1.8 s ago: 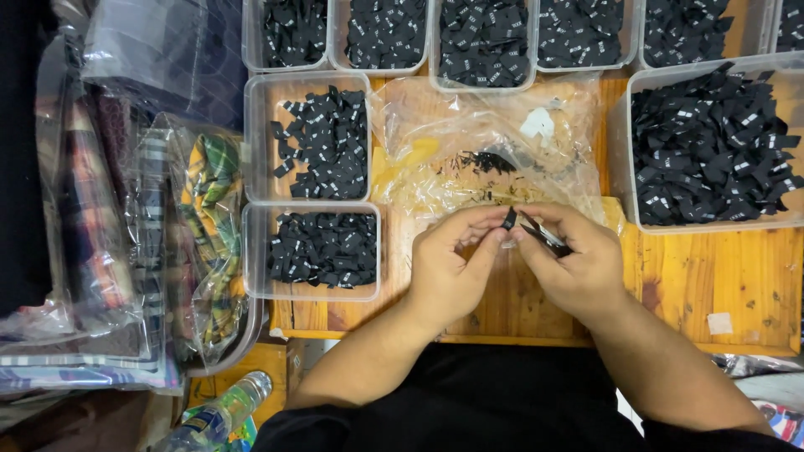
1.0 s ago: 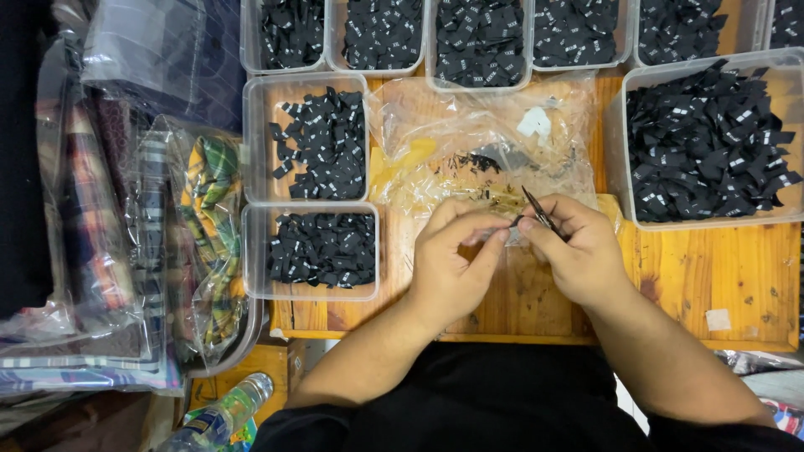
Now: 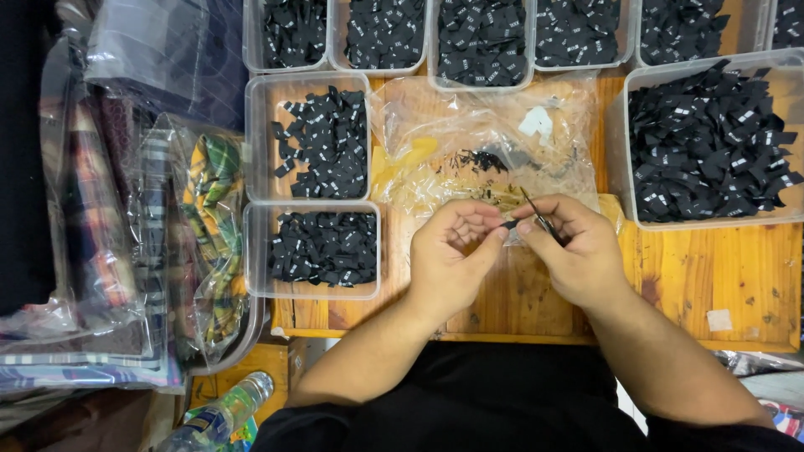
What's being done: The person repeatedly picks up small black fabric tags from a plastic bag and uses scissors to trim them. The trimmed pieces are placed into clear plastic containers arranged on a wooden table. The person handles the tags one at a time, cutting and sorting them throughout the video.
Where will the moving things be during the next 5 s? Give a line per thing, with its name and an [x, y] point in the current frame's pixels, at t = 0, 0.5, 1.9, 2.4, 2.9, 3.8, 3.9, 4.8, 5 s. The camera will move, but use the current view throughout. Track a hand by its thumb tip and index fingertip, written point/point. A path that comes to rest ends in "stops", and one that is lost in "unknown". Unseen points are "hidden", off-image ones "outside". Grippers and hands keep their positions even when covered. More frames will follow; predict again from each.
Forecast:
small black thread snips: [543, 218] [541, 223] [540, 224] [540, 225] [538, 224] [544, 223] [546, 222] [505, 219] [505, 219]
small black fabric tag: [510, 225] [512, 227] [511, 228] [512, 228] [514, 228] [506, 225] [508, 224] [479, 204] [481, 205]
left hand: [504, 227]/[494, 208] [503, 232]/[494, 207] [507, 235]/[493, 210] [505, 235]/[493, 212] [514, 239]/[497, 208] [500, 228]/[490, 209] [508, 230]/[501, 204] [473, 210]/[472, 203] [475, 212]/[474, 203]

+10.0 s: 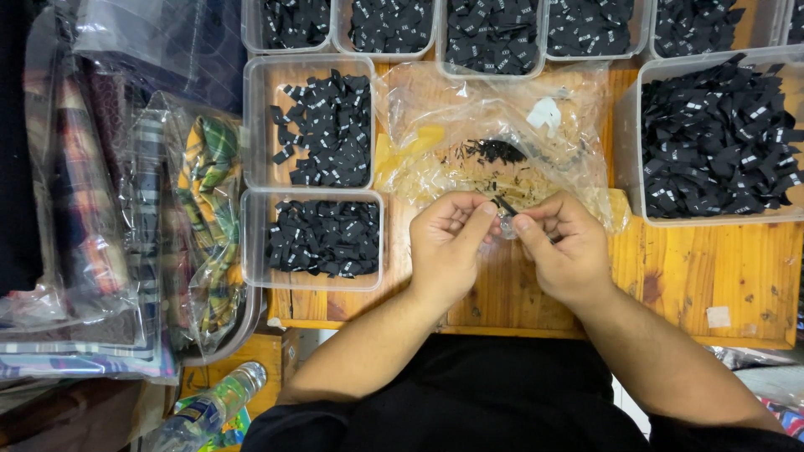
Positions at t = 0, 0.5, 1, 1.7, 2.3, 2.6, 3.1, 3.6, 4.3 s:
small black thread snips: [518, 216] [519, 220] [521, 215] [541, 219] [546, 214] [553, 218] [566, 221] [557, 214] [555, 220]
small black fabric tag: [495, 201] [497, 203] [501, 207] [507, 206] [509, 213] [516, 217] [525, 217] [530, 222] [517, 227]
left hand: [490, 206]/[492, 202] [495, 208]/[498, 208] [495, 208]/[498, 206] [500, 212]/[510, 199] [497, 220]/[515, 201] [501, 220]/[514, 190] [515, 221]/[524, 192] [527, 224]/[534, 215] [518, 236]/[506, 178]
right hand: [522, 217]/[522, 214] [520, 219]/[522, 212] [529, 213]/[527, 211] [530, 223]/[538, 198] [527, 208]/[528, 199] [533, 215]/[536, 208] [542, 216]/[542, 205] [540, 213]/[540, 202] [533, 222]/[532, 209]

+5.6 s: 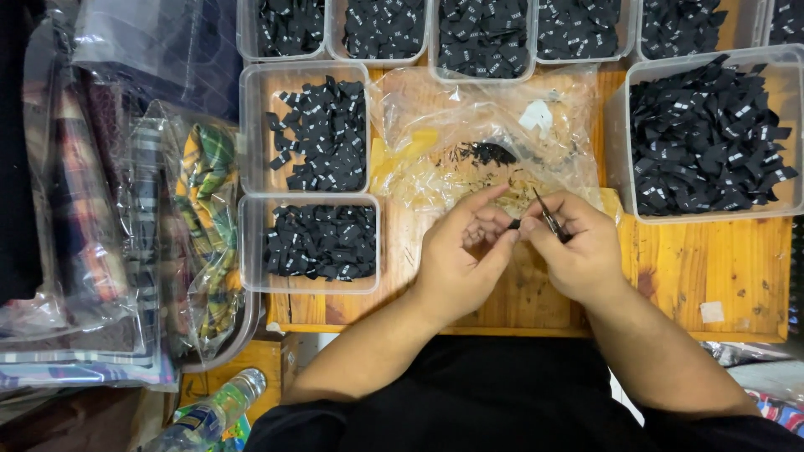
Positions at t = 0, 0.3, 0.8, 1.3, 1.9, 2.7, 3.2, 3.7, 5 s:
small black thread snips: [550, 218] [545, 219] [528, 227] [524, 231] [525, 234] [525, 234] [532, 228] [530, 233] [532, 237]
small black fabric tag: [514, 225] [512, 219] [494, 211] [490, 215] stops
left hand: [513, 233]/[504, 183] [509, 223]/[514, 205] [488, 213]/[494, 207] [484, 215]/[490, 207] [486, 219]/[489, 213] stops
right hand: [529, 215]/[526, 211] [523, 219]/[520, 214] [521, 231]/[521, 209] [514, 233]/[523, 217] [518, 234]/[530, 220] [517, 233]/[527, 222] [526, 227]/[530, 216] [520, 235]/[528, 226] [521, 236]/[527, 227]

